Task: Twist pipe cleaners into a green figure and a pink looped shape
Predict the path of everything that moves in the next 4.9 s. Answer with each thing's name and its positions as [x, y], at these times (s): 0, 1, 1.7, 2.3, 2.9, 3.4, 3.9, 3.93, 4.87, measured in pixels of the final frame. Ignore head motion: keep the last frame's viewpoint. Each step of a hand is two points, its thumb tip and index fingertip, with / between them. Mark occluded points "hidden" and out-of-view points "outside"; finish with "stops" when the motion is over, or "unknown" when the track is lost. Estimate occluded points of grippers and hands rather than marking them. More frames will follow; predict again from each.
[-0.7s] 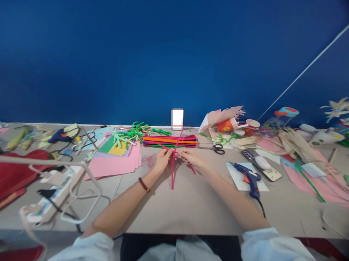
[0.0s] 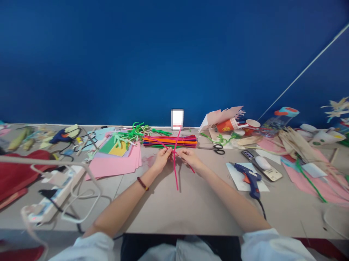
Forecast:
left hand: [173, 148]/[173, 154] [176, 151]/[173, 155] [175, 150]/[175, 154] [177, 151]/[175, 153] [174, 150]/[171, 152] [154, 139]/[152, 140] [179, 158]/[183, 151] [179, 158]/[183, 151] [176, 156]/[177, 150]

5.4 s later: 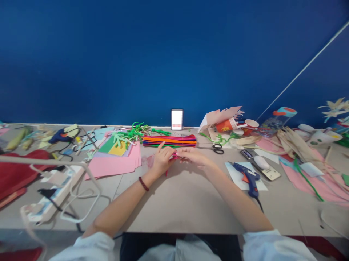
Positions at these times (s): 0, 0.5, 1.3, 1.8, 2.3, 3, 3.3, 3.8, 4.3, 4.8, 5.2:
twisted pink pipe cleaners: [173, 157] [175, 154] [174, 157] [177, 157] [175, 157] [184, 149] [182, 150] [184, 149] [180, 149] [181, 149] [183, 151]
left hand: [175, 155]/[177, 153] [180, 154]/[180, 154] [180, 157]/[181, 163] [177, 151]/[177, 150] [174, 150]/[175, 150] [184, 140]/[184, 141] [184, 143]/[185, 142] [178, 144]/[182, 142] stops
right hand: [175, 153]/[175, 155] [180, 152]/[179, 151] [178, 153]/[175, 151] [178, 150]/[178, 151] [176, 151]/[178, 150] [186, 140]/[188, 139] [185, 143]/[185, 142] [186, 141]/[185, 142] [182, 144]/[183, 145] [182, 143]/[182, 146] [182, 144]/[184, 148]

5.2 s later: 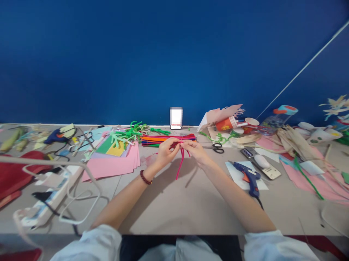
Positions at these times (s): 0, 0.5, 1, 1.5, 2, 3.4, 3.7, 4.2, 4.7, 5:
twisted pink pipe cleaners: [182, 151] [182, 149] [181, 148] [182, 150] [181, 150] [181, 147] [181, 146] [180, 146] [180, 146] [177, 143]
left hand: [179, 144]/[181, 143] [178, 141]/[180, 141] [178, 142]/[180, 140] [177, 144]/[179, 142] [178, 143]/[180, 142] [175, 140]/[176, 140] [176, 140]/[176, 140] [175, 139]/[175, 139] [173, 138]/[173, 138] [169, 135]/[169, 135]

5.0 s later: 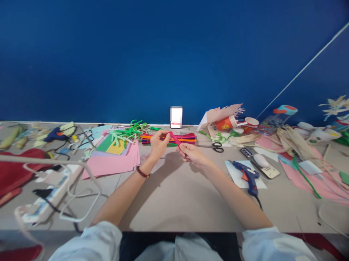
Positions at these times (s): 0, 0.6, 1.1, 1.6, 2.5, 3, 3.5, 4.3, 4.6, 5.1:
twisted pink pipe cleaners: [177, 141] [174, 143] [172, 144] [176, 148] [177, 150] [176, 149] [179, 151] [180, 149] [181, 151] [181, 151]
left hand: [169, 134]/[169, 134] [168, 133]/[168, 133] [171, 135]/[171, 135] [176, 139]/[178, 138] [177, 143]/[178, 141] [178, 143]/[178, 140] [178, 141]/[178, 139] [177, 142]/[180, 140] stops

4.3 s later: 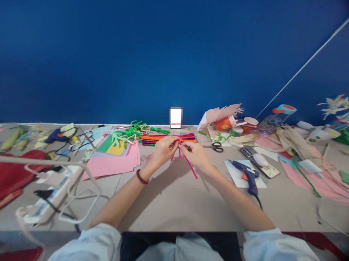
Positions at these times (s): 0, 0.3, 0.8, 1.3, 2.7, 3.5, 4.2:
left hand: [177, 142]/[180, 140] [178, 141]/[180, 140] [178, 141]/[180, 142] [181, 142]/[184, 141] [186, 149]/[187, 152] [181, 144]/[185, 153] [182, 143]/[185, 150]
right hand: [180, 146]/[179, 150] [179, 145]/[178, 152] [180, 148]/[179, 154] [184, 141]/[186, 142] [185, 144]/[183, 145] [184, 143]/[187, 152] [185, 140]/[182, 141]

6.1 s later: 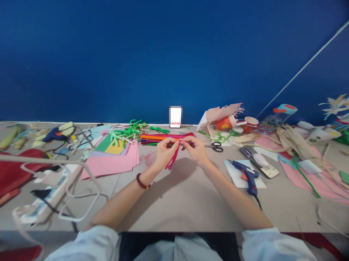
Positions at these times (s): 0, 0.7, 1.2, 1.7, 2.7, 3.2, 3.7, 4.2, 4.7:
twisted pink pipe cleaners: [176, 152] [180, 150] [179, 149] [180, 151] [181, 144] [180, 152] [183, 153] [184, 153] [181, 154]
left hand: [179, 142]/[178, 144] [182, 144]/[181, 143] [183, 145]/[182, 142] [183, 145]/[180, 148] [177, 145]/[182, 141] [180, 145]/[178, 138] [182, 148]/[184, 146] [185, 148]/[186, 147] [183, 147]/[185, 149]

